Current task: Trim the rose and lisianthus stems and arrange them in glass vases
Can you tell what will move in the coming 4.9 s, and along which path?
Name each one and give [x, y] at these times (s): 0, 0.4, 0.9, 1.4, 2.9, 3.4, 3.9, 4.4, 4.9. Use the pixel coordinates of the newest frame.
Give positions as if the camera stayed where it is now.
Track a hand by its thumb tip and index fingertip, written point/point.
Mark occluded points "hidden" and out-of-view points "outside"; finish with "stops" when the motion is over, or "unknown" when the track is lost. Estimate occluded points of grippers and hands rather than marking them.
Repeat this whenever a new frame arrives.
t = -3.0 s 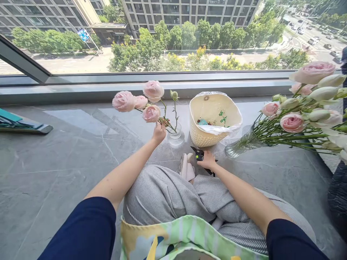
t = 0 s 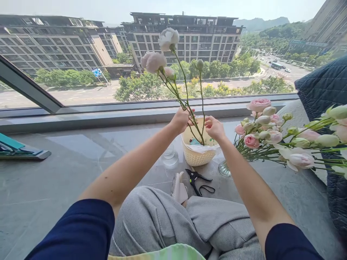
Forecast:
pink rose spray: [182, 87] [186, 81] [189, 80] [191, 81] [145, 134] [154, 133] [156, 142] [155, 136] [154, 137]
left hand: [191, 110]/[190, 109] [191, 109]/[191, 109] [200, 119]/[195, 106] [195, 124]/[192, 120] [162, 149]/[162, 147] [163, 148]/[166, 149] [163, 150]/[163, 149] [163, 147]/[164, 148] [163, 149]/[161, 148]
right hand: [206, 126]/[203, 122] [204, 129]/[201, 128] [203, 125]/[203, 129] [200, 127]/[200, 130] [171, 145]/[171, 146] [172, 146]/[171, 148] [174, 147]/[173, 149] [170, 143]/[170, 145] [178, 155]/[179, 154]

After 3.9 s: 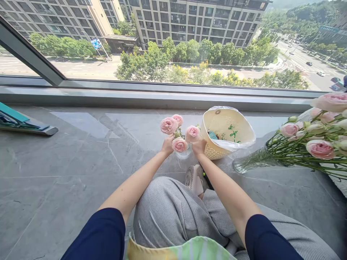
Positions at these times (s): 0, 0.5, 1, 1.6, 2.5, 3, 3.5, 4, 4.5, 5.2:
pink rose spray: [181, 133] [179, 126] [178, 126] [182, 128] stops
pale lisianthus stem with green bud: hidden hidden hidden hidden hidden hidden [287, 124] [293, 112] [302, 114] [294, 114]
left hand: [180, 140]/[180, 139] [180, 137]/[181, 138] [180, 140]/[177, 137] [186, 161]/[183, 158] [294, 166]/[291, 163] [275, 153]/[272, 151] [282, 145]/[280, 143] [289, 139]/[283, 136] [292, 150]/[286, 142] [278, 153]/[277, 153]
right hand: [192, 138]/[190, 140] [189, 134]/[188, 136] [198, 147]/[197, 147] [197, 146]/[197, 142] [318, 178]/[319, 171] [286, 166]/[286, 162] [303, 159]/[292, 161] [315, 159]/[303, 163] [308, 158]/[296, 160] [302, 154]/[300, 156]

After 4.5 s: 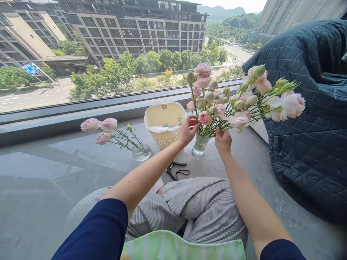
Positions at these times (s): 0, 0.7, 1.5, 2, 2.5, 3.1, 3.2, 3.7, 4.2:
pale lisianthus stem with green bud: [195, 97] [199, 99] [175, 79] [143, 53] [108, 31] [106, 36] [111, 42] [114, 84] [125, 81]
left hand: [200, 124]/[198, 120] [201, 130]/[201, 131] unknown
right hand: [217, 127]/[215, 131] [216, 125]/[216, 127] [223, 119]/[223, 120] [222, 120]/[222, 123] [219, 122]/[219, 125] [219, 123]/[219, 126] [219, 123]/[220, 126] [186, 169]/[186, 168] [178, 168]/[179, 168]

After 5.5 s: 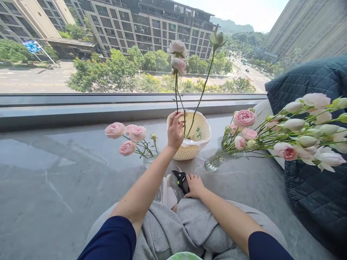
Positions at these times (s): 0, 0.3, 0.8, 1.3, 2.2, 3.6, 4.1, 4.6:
black pruning shears: [183, 181] [182, 180] [183, 176] [200, 174] [205, 151] [191, 144] stops
pale lisianthus stem with green bud: [189, 90] [180, 88] [173, 89] [175, 89] [163, 66] [151, 76] [157, 79] [158, 80]
left hand: [182, 122]/[185, 114] [181, 121]/[181, 112] [177, 122]/[178, 113] [178, 123]/[178, 114] [178, 118]/[173, 103] [175, 117]/[164, 100] [177, 118]/[167, 102] [180, 116]/[168, 105]
right hand: [186, 198]/[186, 177] [187, 199]/[186, 175] [191, 191]/[189, 171] [209, 191]/[201, 171] [208, 168]/[210, 147] [196, 160]/[198, 140] stops

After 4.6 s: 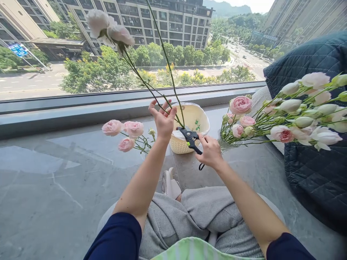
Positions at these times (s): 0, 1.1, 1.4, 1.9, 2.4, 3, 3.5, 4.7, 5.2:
black pruning shears: [191, 139] [191, 141] [195, 143] [198, 141] [199, 142] [201, 143] [205, 147] [186, 169] [195, 164]
pale lisianthus stem with green bud: [149, 72] [144, 83] [136, 79] [134, 78] [136, 81] [136, 86] [126, 77] [124, 108] [144, 65]
left hand: [176, 108]/[163, 98] [178, 105]/[174, 106] [174, 103]/[171, 104] [175, 104]/[171, 104] [175, 104]/[171, 105] [175, 104]/[172, 105] [181, 108]/[176, 108] [160, 155]/[159, 152] [172, 117]/[171, 115]
right hand: [198, 152]/[198, 134] [200, 152]/[198, 137] [206, 155]/[203, 139] [203, 154]/[202, 138] [203, 154]/[199, 140] [206, 154]/[202, 142] [213, 161]/[208, 144] [192, 179]/[189, 162] [203, 179]/[198, 157]

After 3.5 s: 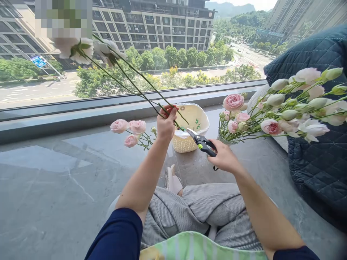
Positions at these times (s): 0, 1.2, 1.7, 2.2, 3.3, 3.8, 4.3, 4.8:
black pruning shears: [203, 144] [187, 167] [194, 160] [204, 138] [201, 137] [204, 137] [205, 138] [193, 160]
pale lisianthus stem with green bud: [130, 81] [129, 107] [145, 70] [168, 57] [173, 66] [170, 61] [159, 55] [106, 63]
left hand: [179, 107]/[175, 107] [160, 149]/[160, 147] [170, 115]/[170, 114] [170, 87]/[184, 95] [181, 90]/[187, 100] [185, 93]/[187, 98] [180, 91]/[182, 95] [162, 102]/[163, 109]
right hand: [210, 156]/[206, 141] [193, 176]/[190, 160] [201, 174]/[197, 153] [209, 153]/[210, 133] [203, 150]/[202, 139] [207, 149]/[204, 137] [207, 149]/[204, 140] [199, 169]/[194, 154]

